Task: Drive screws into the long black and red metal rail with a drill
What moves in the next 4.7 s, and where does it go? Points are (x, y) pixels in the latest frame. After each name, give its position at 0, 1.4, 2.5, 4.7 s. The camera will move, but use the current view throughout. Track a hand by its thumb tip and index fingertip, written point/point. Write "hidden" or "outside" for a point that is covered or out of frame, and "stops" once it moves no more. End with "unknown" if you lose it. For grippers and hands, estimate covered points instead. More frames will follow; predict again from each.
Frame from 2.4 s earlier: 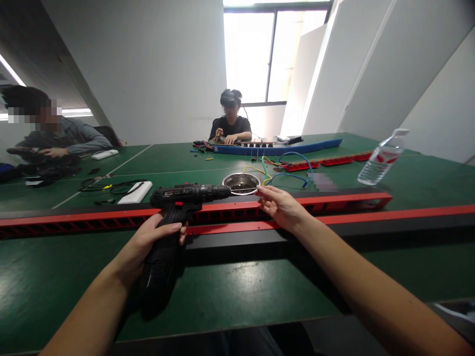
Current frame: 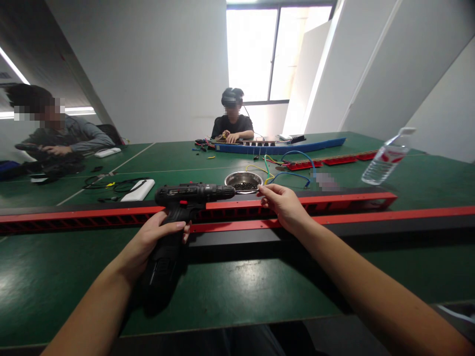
small black screw: (258, 189) (258, 189) (259, 189) (192, 231)
right hand: (259, 187)/(260, 193) (259, 187)/(260, 193) (259, 187)/(260, 193) (198, 247)/(190, 231)

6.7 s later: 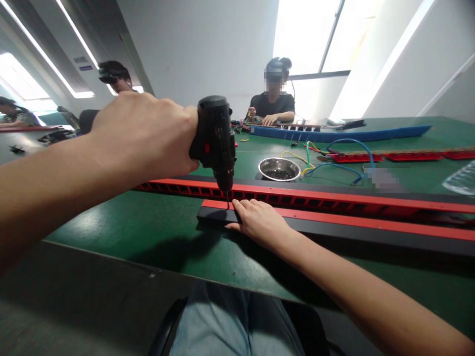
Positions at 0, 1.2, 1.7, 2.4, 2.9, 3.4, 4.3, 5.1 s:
black cordless drill: (206, 138) (197, 142) (198, 149) (200, 159) (233, 180) stops
left hand: (203, 157)/(187, 133) (197, 168)/(180, 144) unknown
right hand: (228, 229)/(234, 205) (228, 227)/(234, 209) (238, 214)/(235, 204) (275, 170)/(273, 180) (276, 169)/(280, 169) (275, 180)/(274, 175) (282, 174)/(281, 176) (281, 173)/(277, 175)

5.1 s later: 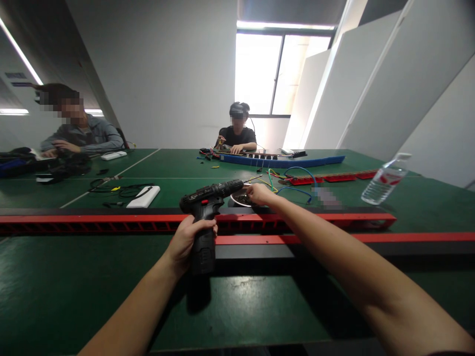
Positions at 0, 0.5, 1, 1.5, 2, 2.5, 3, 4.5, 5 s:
black cordless drill: (203, 215) (205, 216) (197, 219) (197, 223) stops
small black screw: hidden hidden (260, 205) (265, 203) (274, 199) (271, 200) stops
left hand: (217, 221)/(215, 222) (219, 222)/(218, 224) (207, 227)/(206, 226) (205, 232)/(205, 228) stops
right hand: (251, 199)/(248, 201) (245, 209)/(244, 209) (259, 206)/(258, 206) (265, 204)/(266, 200) (277, 194)/(275, 197) (272, 198)/(272, 197) (271, 199)/(270, 202) (270, 199)/(271, 205) (271, 198)/(272, 206)

